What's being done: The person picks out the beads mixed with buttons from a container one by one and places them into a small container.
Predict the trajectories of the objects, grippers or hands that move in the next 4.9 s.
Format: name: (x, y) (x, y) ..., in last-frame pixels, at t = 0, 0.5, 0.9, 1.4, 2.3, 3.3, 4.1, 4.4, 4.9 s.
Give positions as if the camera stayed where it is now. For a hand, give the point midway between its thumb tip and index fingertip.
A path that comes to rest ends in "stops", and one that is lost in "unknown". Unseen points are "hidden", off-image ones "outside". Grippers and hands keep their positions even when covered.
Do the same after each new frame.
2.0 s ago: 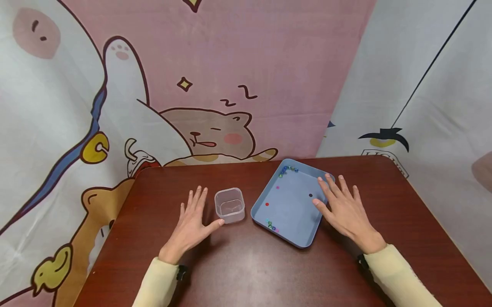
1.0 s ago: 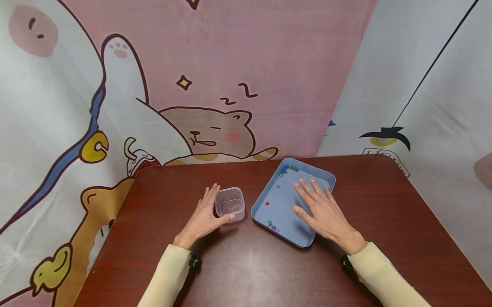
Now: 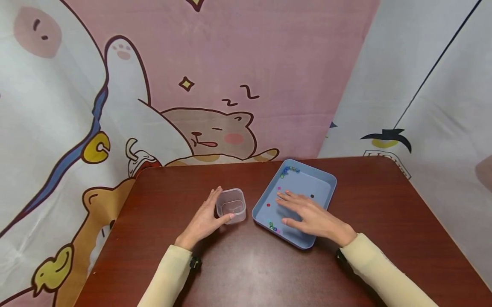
green bead: (271, 223) (271, 223) hidden hidden (268, 210) (240, 194) (236, 203) (231, 203) (231, 203)
right hand: (285, 212) (279, 223) (277, 228) (277, 231) (272, 213) (244, 197) (240, 203) (244, 195) (274, 165)

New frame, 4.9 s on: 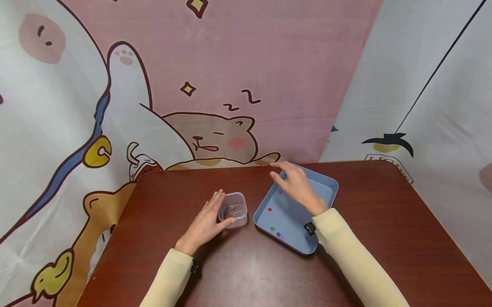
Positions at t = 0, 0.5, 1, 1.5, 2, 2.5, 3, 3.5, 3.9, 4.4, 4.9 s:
blue bead: hidden hidden hidden hidden (293, 178) (293, 179) (289, 173) (276, 175) (264, 181) (247, 192) (240, 200)
right hand: (276, 169) (297, 164) (302, 171) (299, 176) (299, 179) (300, 179) (295, 174) (281, 177) (269, 182) (253, 193) (244, 202)

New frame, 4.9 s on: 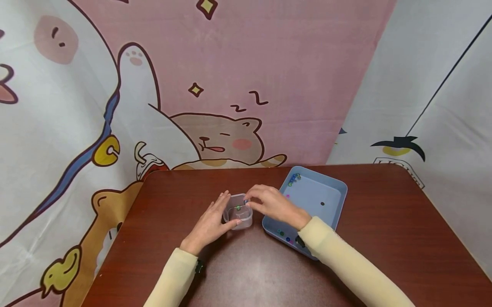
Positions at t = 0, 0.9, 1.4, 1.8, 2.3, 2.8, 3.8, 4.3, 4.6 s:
right hand: (250, 204) (250, 203) (274, 178) (294, 166) (305, 169) (304, 176) (303, 180) stops

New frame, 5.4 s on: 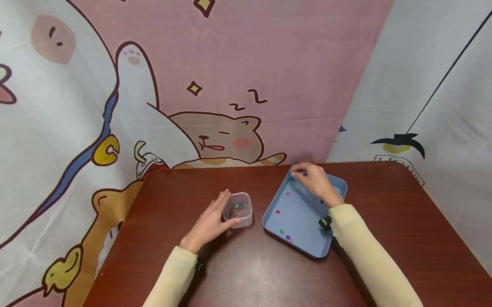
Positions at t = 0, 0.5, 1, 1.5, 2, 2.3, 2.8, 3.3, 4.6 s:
dark olive bead: (292, 171) (278, 174) (264, 181) (253, 190) (247, 197) (245, 203) (245, 207) (239, 210) (239, 210)
right hand: (297, 173) (284, 175) (270, 183) (258, 191) (251, 200) (250, 205) (250, 209) (261, 192) (297, 173)

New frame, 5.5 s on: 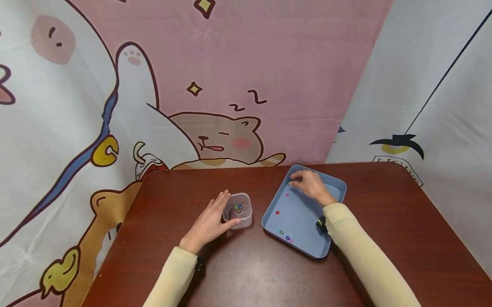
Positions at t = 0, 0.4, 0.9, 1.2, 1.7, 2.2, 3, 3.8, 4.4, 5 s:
light green bead: (290, 182) (289, 182) (289, 183) (289, 184) (289, 183) (288, 181) (271, 183) (254, 196) (248, 205) (245, 206)
right hand: (296, 181) (295, 183) (294, 184) (294, 185) (295, 185) (293, 182) (277, 184) (259, 198) (252, 206) (252, 206)

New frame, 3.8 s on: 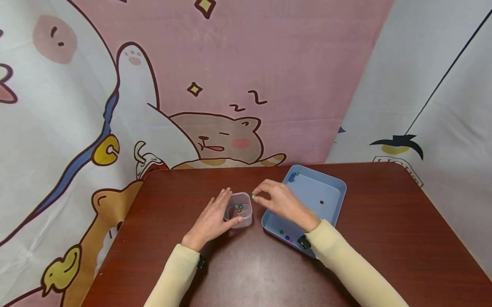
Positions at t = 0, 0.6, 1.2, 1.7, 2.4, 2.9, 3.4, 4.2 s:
light green bead: (254, 196) (248, 205) stops
right hand: (259, 198) (252, 206) (252, 206) (267, 188) (293, 173) (296, 174) (295, 177) (296, 181)

